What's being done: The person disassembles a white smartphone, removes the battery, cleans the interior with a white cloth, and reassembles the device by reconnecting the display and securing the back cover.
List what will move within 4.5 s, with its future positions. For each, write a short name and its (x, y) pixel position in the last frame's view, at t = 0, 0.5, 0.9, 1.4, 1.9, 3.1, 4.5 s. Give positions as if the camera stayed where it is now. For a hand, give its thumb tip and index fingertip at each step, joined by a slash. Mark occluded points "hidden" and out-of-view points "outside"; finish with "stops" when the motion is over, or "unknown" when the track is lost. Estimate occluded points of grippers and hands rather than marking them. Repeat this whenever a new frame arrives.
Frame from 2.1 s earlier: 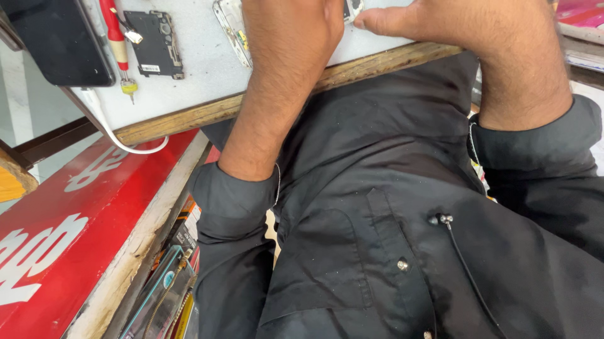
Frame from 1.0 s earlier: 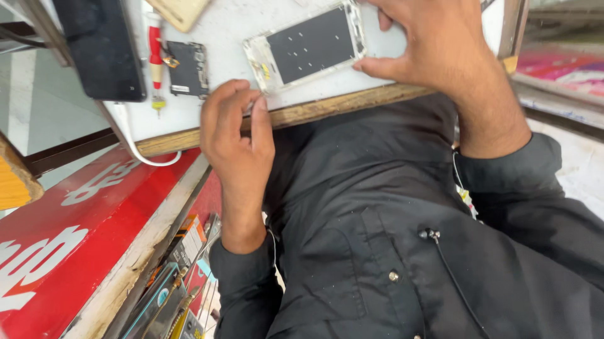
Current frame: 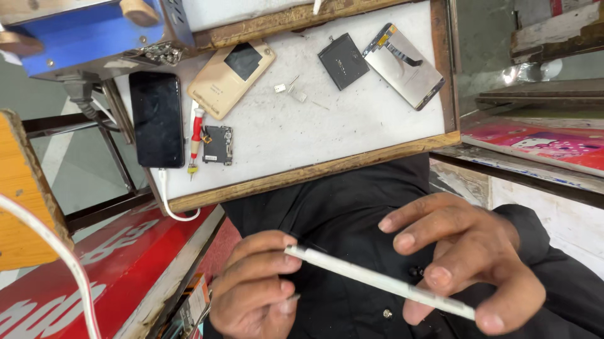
white phone frame: (379, 281) (454, 120) (429, 111) (394, 109) (390, 108) (371, 121) (365, 104)
small metal strip: (293, 298) (261, 146) (255, 144) stops
left hand: (294, 288)/(286, 278) (272, 163)/(261, 134) (355, 232)/(357, 204) (305, 227)/(290, 198) (306, 261)/(308, 233) (331, 215)/(324, 188) unknown
right hand: (412, 308)/(481, 304) (482, 164)/(492, 101) (464, 147)/(492, 86) (428, 134)/(436, 78) (421, 128)/(433, 69) (401, 149)/(412, 81) (408, 78)/(351, 66)

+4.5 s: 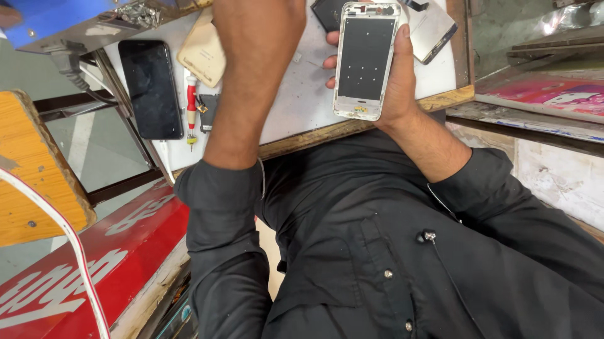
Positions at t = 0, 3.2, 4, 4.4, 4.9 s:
white phone frame: (365, 61) (366, 57) (396, 52) (405, 40) (405, 46)
white toothbrush: hidden hidden (335, 101) (353, 90) (345, 99)
right hand: (410, 28)/(348, 20) (410, 15)/(351, 2) (457, 11)/(387, 15) outside/(406, 5) (482, 3)/(409, 20)

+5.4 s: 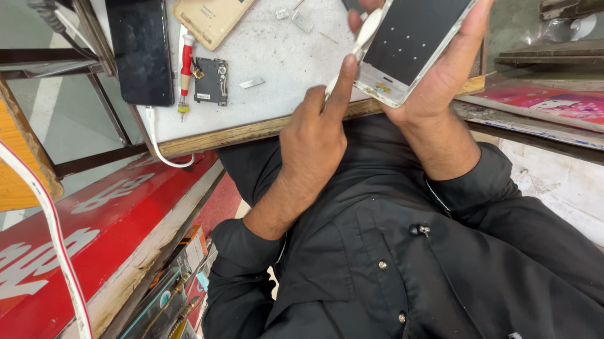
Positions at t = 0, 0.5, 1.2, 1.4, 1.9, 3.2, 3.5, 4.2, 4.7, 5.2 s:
white phone frame: (412, 40) (396, 50) (384, 49) (373, 62) (388, 63) (406, 26) (442, 1) outside (472, 13) (408, 58)
white toothbrush: (355, 51) (355, 59) (336, 73) (315, 28) (313, 36) (425, 60) (439, 76) (402, 83) (336, 41) hidden
left hand: (323, 114)/(345, 72) (322, 106)/(347, 74) (306, 120)/(331, 85) (295, 88)/(318, 43) (276, 83)/(312, 42) (408, 120)/(403, 77) (408, 128)/(414, 85) (362, 104)/(378, 66) (328, 105)/(330, 68) unknown
right hand: (492, 8)/(404, 11) (461, 2)/(378, 10) (442, 2)/(367, 8) (413, 11)/(348, 21) (428, 9)/(370, 9) outside outside outside outside (466, 19)/outside

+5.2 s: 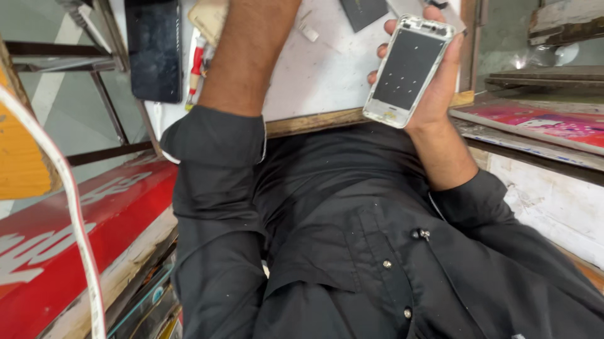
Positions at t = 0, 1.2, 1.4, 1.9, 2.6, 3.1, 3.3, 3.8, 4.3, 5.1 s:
white phone frame: (408, 72) (320, 77) (320, 77) (320, 77) (320, 77) (320, 77) (345, 78) (350, 76) stops
phone display panel with flex cable: (417, 8) (417, 8) (417, 8) (417, 8) (417, 8) (417, 8) (428, 16) (446, 14) (356, 116) (298, 46)
right hand: (463, 39)/(427, 12) (350, 151)/(337, 143) (359, 130)/(348, 119) (357, 147)/(346, 136) (410, 62)/(421, 32) (463, 58)/(500, 15) (423, 60)/outside (443, 57)/(492, 3) (386, 101)/(375, 115) (531, 49)/(508, 52)

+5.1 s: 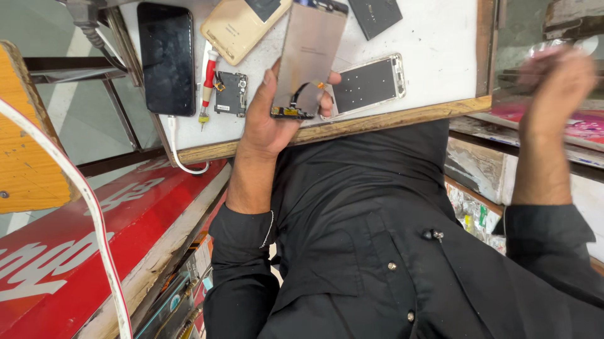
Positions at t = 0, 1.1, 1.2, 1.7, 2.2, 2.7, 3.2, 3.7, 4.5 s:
white phone frame: (360, 87) (360, 87) (360, 87) (360, 87) (360, 87) (360, 87) (354, 86) (384, 60) (394, 65)
phone display panel with flex cable: (309, 58) (303, 77) (290, 71) (285, 69) (302, 65) (303, 66) (297, 65) (296, 69) (315, 86)
left hand: (264, 74)/(315, 56) (255, 87)/(304, 69) (248, 87)/(300, 69) (252, 88)/(296, 61) (275, 89)/(304, 61) (278, 86)/(305, 58) (269, 80)/(301, 59) (295, 108)/(294, 58) (323, 126)/(296, 81)
right hand: (547, 53)/(522, 55) (302, 247)/(289, 255) (297, 237)/(287, 243) (345, 79)/(343, 60) (406, 162)/(390, 139) (402, 107)/(401, 49) (369, 124)/(371, 57) (398, 88)/(389, 21) (413, 84)/(393, 29)

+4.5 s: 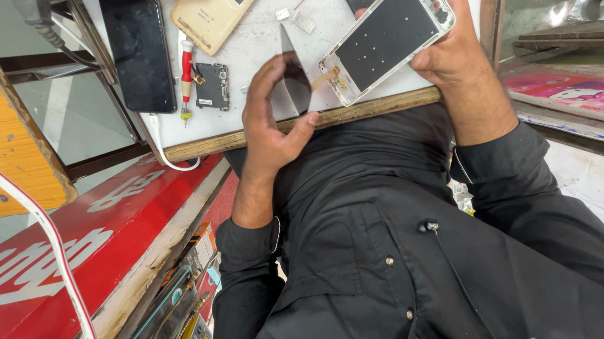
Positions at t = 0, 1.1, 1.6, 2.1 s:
white phone frame: (385, 42) (384, 48) (389, 51) (388, 56)
phone display panel with flex cable: (295, 73) (316, 66) (367, 57) (382, 53)
left hand: (314, 113)/(281, 66) (331, 112)/(285, 60) (361, 99)/(336, 39) (373, 98)/(353, 40)
right hand: (409, 64)/outside (404, 75)/(391, 10) (406, 73)/(390, 5) (396, 81)/(384, 8)

